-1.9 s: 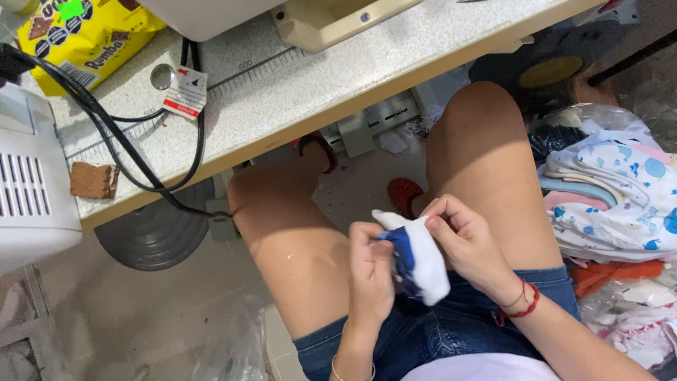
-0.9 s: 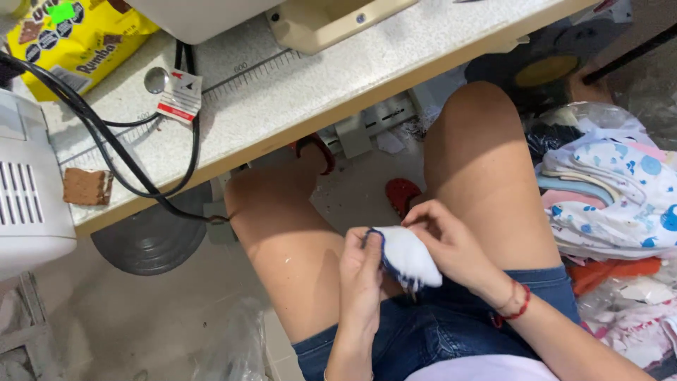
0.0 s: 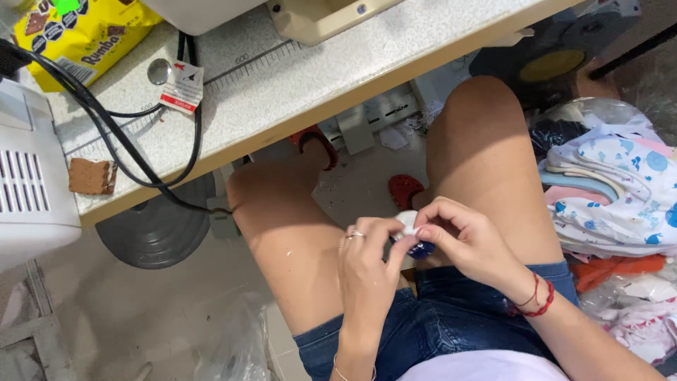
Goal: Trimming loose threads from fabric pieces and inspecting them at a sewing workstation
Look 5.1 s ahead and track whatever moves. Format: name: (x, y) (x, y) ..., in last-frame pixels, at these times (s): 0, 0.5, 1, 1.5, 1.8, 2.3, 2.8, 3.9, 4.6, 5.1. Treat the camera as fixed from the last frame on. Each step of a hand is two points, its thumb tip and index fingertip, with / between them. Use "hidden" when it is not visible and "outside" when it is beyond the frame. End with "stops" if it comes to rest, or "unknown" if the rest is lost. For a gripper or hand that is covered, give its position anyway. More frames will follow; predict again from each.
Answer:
navy fishbone-print bib with white backing: (411, 233) (401, 217) (401, 219) (400, 232) (408, 206) (413, 220) (479, 220) (477, 217) (416, 240) (415, 212)
left hand: (413, 235)/(400, 233) (389, 235)/(387, 239) (379, 235)/(383, 244) (383, 240)/(387, 249) (370, 227)/(371, 232) (394, 228)/(407, 223) (454, 223)/(454, 218) (442, 247)/(442, 247) (375, 231)/(381, 239) (416, 244)/(397, 236)
right hand: (420, 227)/(418, 231) (408, 234)/(418, 219) (422, 212)/(438, 206) (421, 227)/(421, 233) (434, 210)/(431, 216) (422, 223)/(428, 232) (492, 226)/(500, 214) (512, 190)/(530, 185) (450, 215)/(449, 223) (432, 217)/(434, 232)

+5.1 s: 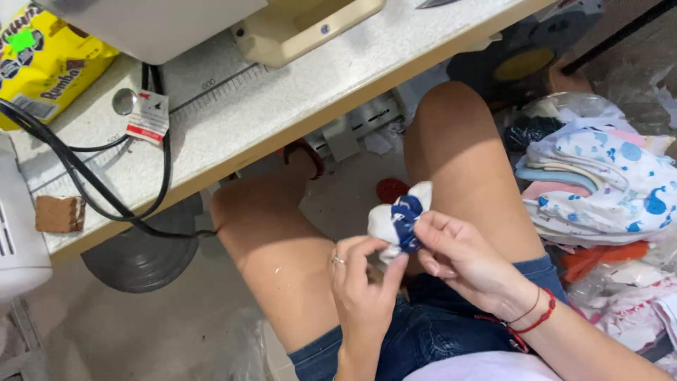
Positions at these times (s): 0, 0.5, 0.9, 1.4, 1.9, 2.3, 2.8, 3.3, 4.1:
navy fishbone-print bib with white backing: (401, 220) (402, 231) (380, 222) (378, 243) (388, 230) (392, 232) (400, 257) (390, 231) (360, 225)
left hand: (403, 253)/(383, 246) (372, 243)/(375, 245) (311, 258)/(320, 256) (369, 245)/(368, 252) (394, 253)/(381, 246) (367, 241)/(379, 249) (371, 235)/(378, 241) (363, 245)/(368, 244) (343, 244)/(350, 246)
right hand: (418, 224)/(421, 239) (426, 225)/(421, 204) (450, 192)/(463, 189) (391, 248)/(394, 239) (405, 240)/(406, 243) (415, 250)/(408, 227) (411, 276)/(421, 255) (420, 232)/(401, 228) (410, 229)/(415, 202)

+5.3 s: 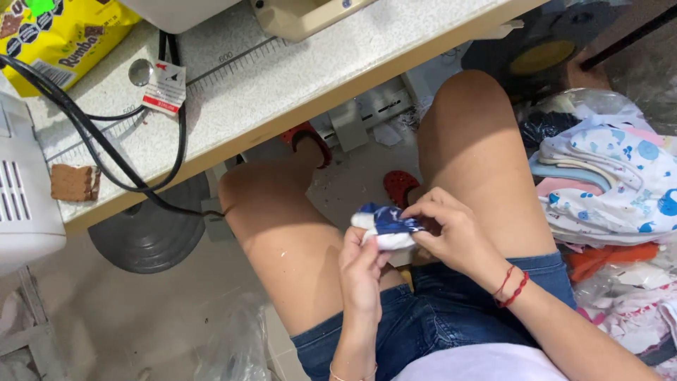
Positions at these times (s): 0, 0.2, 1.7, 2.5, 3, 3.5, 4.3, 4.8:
navy fishbone-print bib with white backing: (387, 226) (385, 241) (428, 193) (440, 194) (375, 213) (371, 212) (383, 208) (378, 216)
left hand: (373, 236)/(373, 243) (359, 224)/(363, 242) (335, 249)/(306, 243) (335, 247)/(321, 247) (385, 234)/(381, 228) (385, 232)/(383, 238) (387, 230)/(385, 230) (382, 232)/(382, 232)
right hand: (415, 231)/(403, 220) (406, 245)/(394, 241) (487, 173)/(482, 177) (491, 172)/(488, 173) (389, 247)/(397, 238) (395, 237)/(396, 231) (400, 228)/(397, 225) (407, 228)/(401, 221)

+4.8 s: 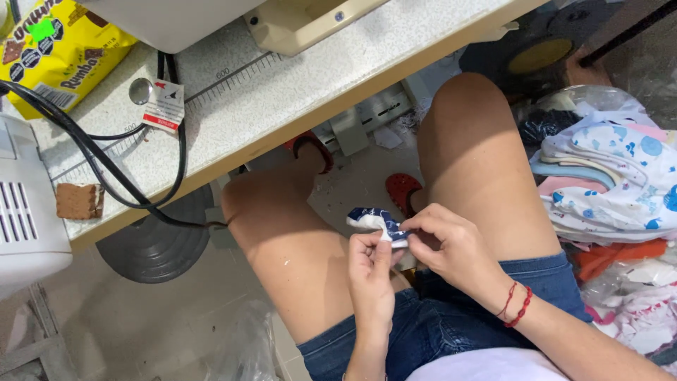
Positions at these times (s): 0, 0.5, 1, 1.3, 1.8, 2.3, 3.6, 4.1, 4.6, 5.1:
navy fishbone-print bib with white backing: (380, 225) (391, 228) (411, 233) (448, 276) (528, 226) (520, 224) (435, 209) (389, 221) (408, 229) (411, 263)
left hand: (384, 241)/(385, 241) (386, 235)/(384, 238) (407, 266)/(407, 261) (305, 268)/(313, 268) (429, 158)/(421, 141) (509, 276)/(483, 253) (453, 247)/(447, 239) (378, 238)/(377, 234) (377, 227)/(374, 228) (345, 253)/(358, 233)
right hand: (410, 236)/(403, 230) (404, 239)/(397, 236) (419, 237)/(398, 241) (507, 275)/(514, 272) (569, 222)/(564, 216) (569, 236)/(559, 218) (454, 251)/(455, 228) (417, 230)/(404, 214) (414, 242)/(421, 228) (429, 236)/(415, 176)

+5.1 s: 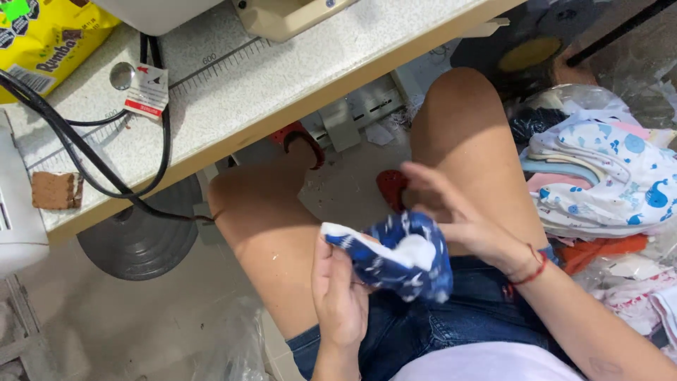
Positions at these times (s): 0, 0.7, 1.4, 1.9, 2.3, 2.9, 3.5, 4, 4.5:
navy fishbone-print bib with white backing: (402, 257) (362, 229) (472, 180) (518, 214) (521, 218) (522, 218) (519, 218) (516, 219) (509, 206)
left hand: (336, 248)/(349, 227) (302, 236)/(309, 224) (302, 215)/(301, 216) (394, 227)/(394, 211) (384, 219)/(380, 237) (385, 225)/(389, 224) (373, 222)/(380, 215) (465, 235)/(443, 241) (452, 229)/(459, 229)
right hand: (420, 231)/(406, 171) (414, 231)/(387, 236) (562, 157)/(558, 149) (568, 237)/(564, 225) (564, 234)/(566, 230) (578, 235)/(563, 221) (572, 241)/(570, 230) (568, 235)/(579, 234) (554, 227)/(553, 215)

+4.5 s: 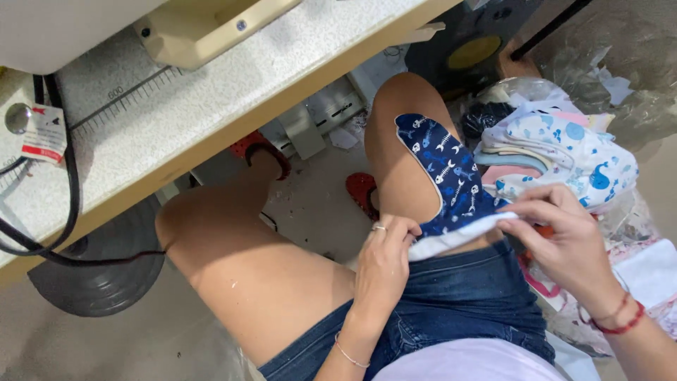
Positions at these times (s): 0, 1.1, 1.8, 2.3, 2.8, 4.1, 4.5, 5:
navy fishbone-print bib with white backing: (460, 206) (482, 233) (451, 195) (466, 202) (469, 209) (466, 213) (497, 151) (430, 185)
left hand: (409, 234)/(416, 234) (392, 233)/(394, 228) (389, 186)/(384, 177) (446, 168)/(436, 175) (445, 176)/(434, 172) (446, 179)/(445, 158) (471, 191)/(481, 178) (445, 238)/(445, 197)
right hand: (503, 223)/(501, 212) (515, 181)/(513, 183) (456, 146)/(465, 133) (464, 155)/(474, 140) (463, 160)/(475, 145) (450, 181)/(450, 161) (566, 193)/(532, 191) (447, 249)/(446, 210)

